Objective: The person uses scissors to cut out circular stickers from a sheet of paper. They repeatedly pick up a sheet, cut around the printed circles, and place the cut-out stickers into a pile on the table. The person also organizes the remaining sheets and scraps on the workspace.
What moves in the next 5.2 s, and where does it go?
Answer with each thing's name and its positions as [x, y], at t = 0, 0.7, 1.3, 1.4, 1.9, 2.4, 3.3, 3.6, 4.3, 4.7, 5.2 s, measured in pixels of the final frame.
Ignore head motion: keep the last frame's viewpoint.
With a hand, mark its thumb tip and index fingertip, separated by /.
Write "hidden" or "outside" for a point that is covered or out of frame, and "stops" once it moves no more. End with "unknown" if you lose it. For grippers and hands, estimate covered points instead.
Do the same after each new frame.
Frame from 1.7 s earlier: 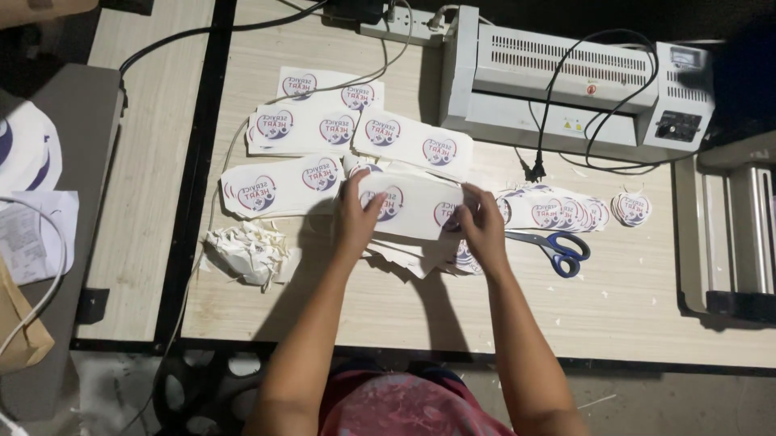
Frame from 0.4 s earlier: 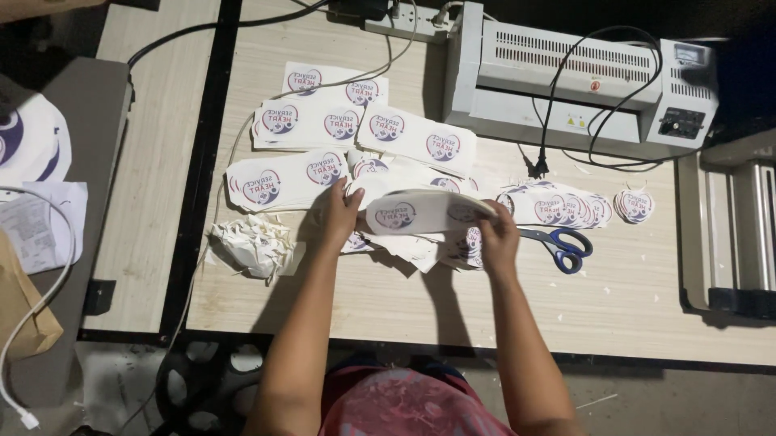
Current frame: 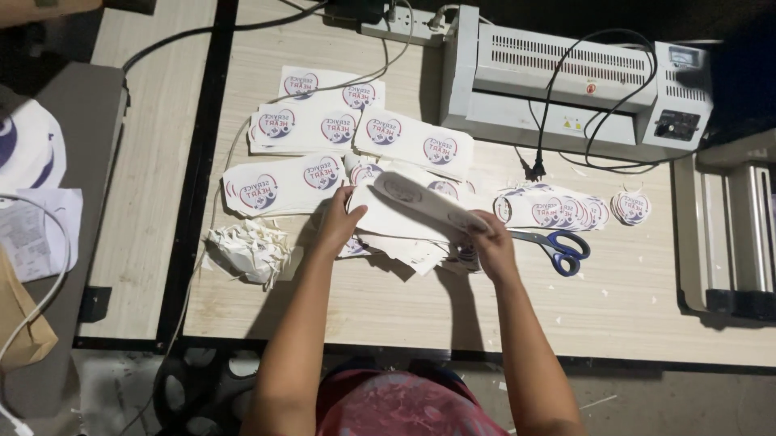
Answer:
thin stack of printed sticker sheets: [430, 203] [412, 135] stops
thick stack of printed sticker sheets: [400, 218] [401, 212] [423, 202] [421, 206] [413, 209] [414, 217] stops
left hand: [366, 207]/[355, 190] [362, 212]/[350, 193] [376, 209]/[375, 197] [372, 209]/[370, 201] [358, 219]/[368, 184] [357, 212]/[361, 201] [375, 197]/[375, 195] [359, 212]/[359, 207] [375, 232]/[365, 199] [371, 234]/[363, 201] [356, 199]/[352, 191]
right hand: [473, 231]/[474, 215] [444, 144]/[456, 133] [496, 198]/[469, 200] [490, 203]/[473, 198] [459, 227]/[464, 194] [461, 228]/[465, 201] [452, 219]/[454, 206] [452, 225]/[469, 194] [453, 213]/[461, 188] [451, 221]/[458, 195] [450, 222]/[457, 195]

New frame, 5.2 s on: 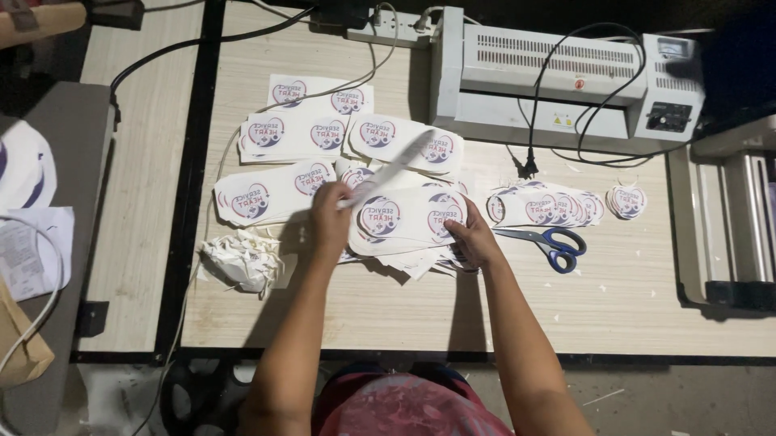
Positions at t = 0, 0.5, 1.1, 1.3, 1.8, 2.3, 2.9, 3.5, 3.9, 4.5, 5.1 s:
thick stack of printed sticker sheets: [411, 219] [413, 217] [409, 200] [414, 207] [416, 185] [415, 141] [422, 145] stops
paper piece with round Heart Service sticker: hidden hidden hidden hidden hidden hidden hidden hidden [535, 202] [543, 201] [500, 159]
left hand: [350, 204]/[346, 196] [360, 220]/[360, 196] [386, 219]/[356, 162] [381, 220]/[358, 173] [377, 196]/[354, 161] [379, 143]/[364, 123] [452, 226]/[444, 198] [451, 226]/[442, 198] [499, 216]/[485, 195] [537, 216]/[536, 190] [499, 164]/[494, 154]
right hand: [446, 223]/[452, 195] [450, 216]/[453, 196] [453, 222]/[454, 208] [450, 231]/[452, 215] [456, 197]/[464, 182] [454, 149]/[475, 136] [545, 230]/[569, 209] [544, 227]/[565, 203] [541, 226]/[560, 204] [548, 232]/[565, 209] [564, 260]/[561, 247]

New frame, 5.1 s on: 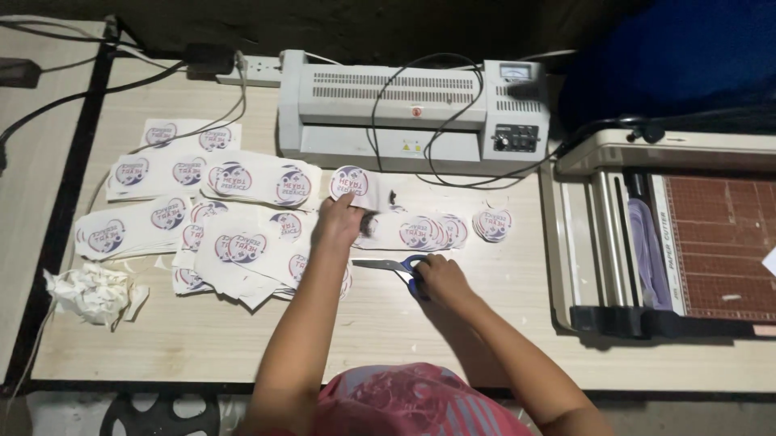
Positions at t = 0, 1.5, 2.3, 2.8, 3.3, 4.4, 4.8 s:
blue-handled scissors: [404, 268] [406, 240] [416, 233] [416, 234] [418, 232] [463, 187] [431, 205]
paper piece with round Heart Service sticker: [354, 187] [389, 183] [393, 191] [392, 195] [388, 197] [402, 210] [380, 183]
left hand: [349, 192]/[350, 182] [387, 199]/[385, 193] [386, 201]/[391, 201] [379, 199]/[383, 194] [370, 195]/[373, 185] [397, 212]/[394, 213] [384, 190]/[388, 182]
right hand: [422, 283]/[419, 270] [413, 273]/[395, 260] [419, 266]/[408, 254] [420, 271]/[410, 256] [423, 269]/[413, 258] [425, 215]/[436, 204] [415, 233]/[415, 213]

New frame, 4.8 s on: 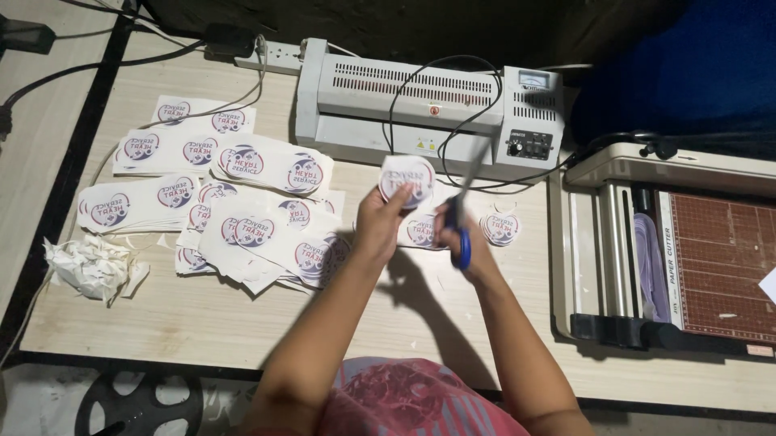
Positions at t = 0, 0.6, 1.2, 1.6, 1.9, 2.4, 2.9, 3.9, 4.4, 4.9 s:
blue-handled scissors: [461, 206] [427, 221] [431, 222] [440, 221] [438, 224] [439, 226] [435, 232] [429, 235] [434, 229] [436, 233]
paper piece with round Heart Service sticker: [406, 180] [403, 168] [403, 168] [407, 174] [402, 170] [400, 178] [398, 180] [409, 196] [404, 198] [396, 197]
left hand: [410, 187]/[414, 179] [406, 173]/[409, 163] [403, 172]/[407, 160] [413, 178]/[417, 167] [402, 176]/[405, 169] [403, 183]/[406, 179] [391, 176]/[395, 177] [404, 191]/[408, 192] [401, 193]/[403, 195] [393, 186]/[394, 188]
right hand: [439, 232]/[438, 213] [426, 255]/[410, 239] [416, 253]/[420, 244] [432, 252]/[429, 241] [427, 257]/[429, 247] [436, 260]/[432, 247] [434, 274]/[431, 254] [438, 269]/[420, 262] [432, 265]/[429, 254] [431, 270]/[435, 256]

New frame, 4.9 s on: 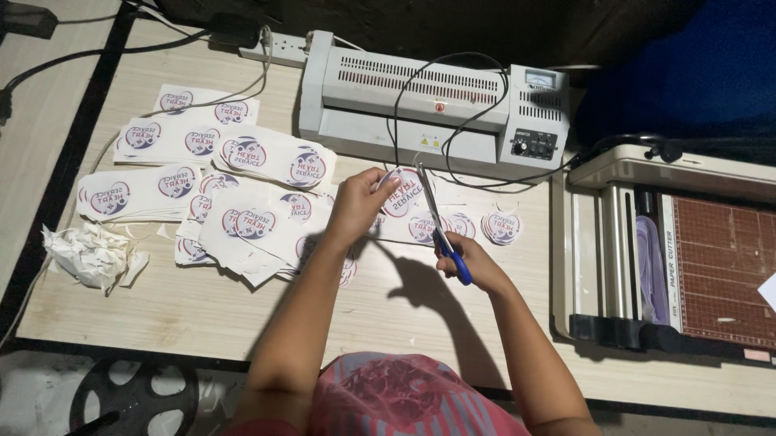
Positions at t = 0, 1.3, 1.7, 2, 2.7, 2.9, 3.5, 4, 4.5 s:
blue-handled scissors: [439, 230] [532, 217] [454, 218] [416, 227] [413, 230] [413, 232] [451, 217] [434, 196] [460, 192]
paper piece with round Heart Service sticker: [401, 193] [505, 219] [505, 227] stops
paper strip with round Heart Service sticker: hidden [416, 231] [416, 231] [390, 232] [401, 222] [399, 220] [414, 199] [403, 195] [428, 202]
left hand: [398, 182]/[399, 184] [500, 251]/[503, 230] [397, 220]/[385, 201] [391, 234]/[368, 217] [394, 238]/[377, 227] [393, 239]/[376, 229] [384, 211]/[379, 213] [380, 200]/[379, 207] [398, 223]/[396, 213]
right hand: [433, 267]/[437, 253] [524, 231]/[534, 222] [457, 231]/[459, 221] [423, 239]/[429, 227] [422, 246]/[430, 228] [422, 244]/[430, 226] [430, 209]/[442, 209] [409, 199]/[417, 198] [431, 202]/[438, 193]

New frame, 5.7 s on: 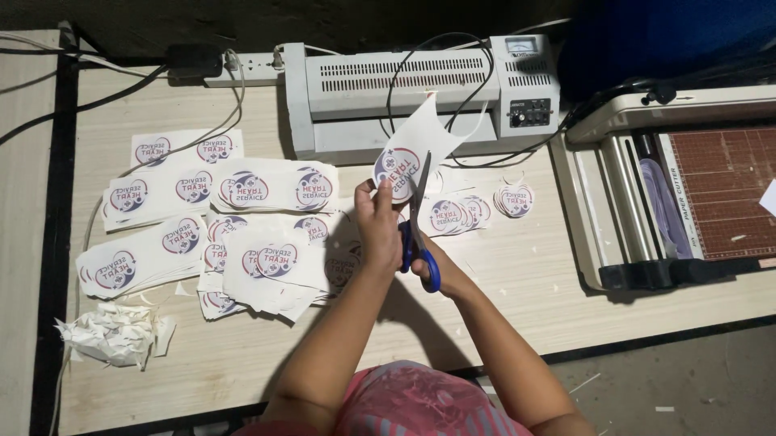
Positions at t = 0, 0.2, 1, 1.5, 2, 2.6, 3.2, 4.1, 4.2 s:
blue-handled scissors: [413, 228] [413, 232] [426, 228] [431, 224] [427, 225] [430, 226] [431, 231] [436, 237] [437, 235]
paper strip with round Heart Service sticker: [406, 159] [409, 155] [414, 155] [423, 160] [420, 163] [426, 168] [411, 174] [406, 194] [409, 195]
left hand: [382, 181]/[384, 179] [386, 183]/[387, 178] [390, 181]/[389, 178] [407, 189]/[405, 190] [410, 191]/[413, 196] [415, 196]/[413, 215] [388, 188]/[392, 188] [384, 190]/[386, 181] [388, 193]/[389, 181]
right hand: [419, 268]/[394, 241] [419, 271]/[395, 229] [425, 271]/[418, 249] [441, 267]/[416, 251] [445, 263]/[412, 252] [441, 257]/[414, 248] [420, 266]/[421, 256] [427, 269]/[429, 257] [435, 269]/[428, 257]

